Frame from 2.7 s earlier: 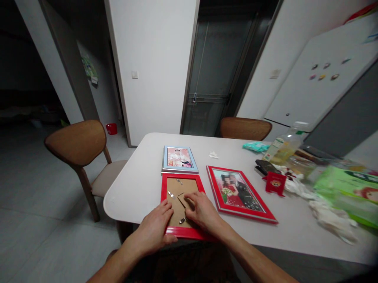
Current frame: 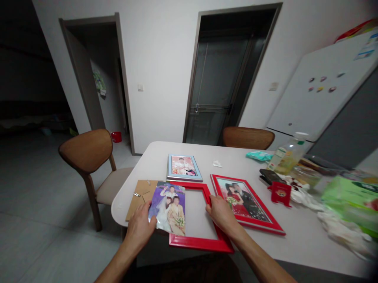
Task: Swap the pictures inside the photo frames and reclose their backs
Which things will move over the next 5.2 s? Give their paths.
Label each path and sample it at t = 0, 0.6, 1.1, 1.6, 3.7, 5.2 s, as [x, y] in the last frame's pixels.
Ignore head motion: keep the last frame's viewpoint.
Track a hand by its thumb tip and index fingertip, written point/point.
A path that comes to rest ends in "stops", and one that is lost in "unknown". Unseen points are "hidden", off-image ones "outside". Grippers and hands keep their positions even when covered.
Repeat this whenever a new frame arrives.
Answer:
brown backing board with stand: [144, 200] [144, 200] [144, 200] [144, 200] [160, 189] [191, 211]
purple wedding photo with cream back: [168, 208] [169, 206] [173, 184] [200, 210] [203, 207] hidden
left hand: [151, 216]/[152, 202] [171, 233]/[172, 211] [170, 195]/[170, 183] [182, 219]/[180, 200] unknown
right hand: [210, 203]/[209, 202] [184, 203]/[184, 189] [186, 182]/[186, 178] [210, 197]/[203, 188] [167, 208]/[168, 194] [207, 205]/[204, 206]

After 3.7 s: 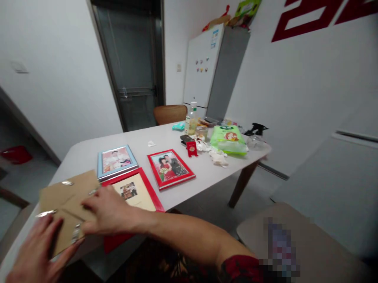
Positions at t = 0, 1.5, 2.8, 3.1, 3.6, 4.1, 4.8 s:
red photo frame: [131, 204] [131, 204] [124, 210] [123, 210] [124, 210] [126, 210] [128, 208]
brown backing board with stand: [70, 211] [127, 206] [120, 211] [119, 212] [121, 210] [123, 210] [125, 208]
right hand: [81, 230]/[84, 209] [143, 190]/[142, 193] [131, 230]/[127, 234] [130, 245]/[124, 239] [110, 209]/[112, 213] [112, 200]/[113, 203] [124, 176]/[126, 177]

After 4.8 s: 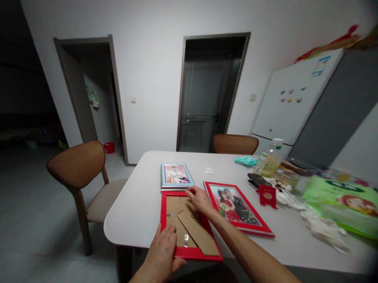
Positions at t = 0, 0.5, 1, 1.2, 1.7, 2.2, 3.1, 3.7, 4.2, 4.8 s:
red photo frame: [186, 222] [195, 207] [231, 200] [232, 201] [235, 202] [233, 205] stops
brown backing board with stand: [185, 221] [192, 203] hidden hidden hidden hidden hidden hidden hidden hidden
light blue photo frame: [177, 175] [177, 175] [177, 175] [177, 175] [177, 175] [177, 179] [185, 217] stops
left hand: [183, 263]/[179, 236] [200, 227]/[192, 216] [224, 215]/[214, 201] [225, 219]/[219, 204] [180, 188]/[183, 183] [182, 193]/[184, 183] [166, 221]/[163, 206] [166, 228]/[165, 211] stops

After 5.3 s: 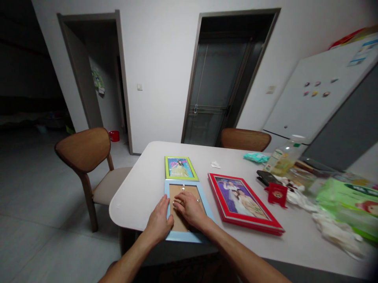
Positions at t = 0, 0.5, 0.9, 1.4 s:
right hand: [177, 202]/[175, 199] [191, 231]/[186, 228] [187, 231]/[185, 229] [198, 211]/[197, 201]

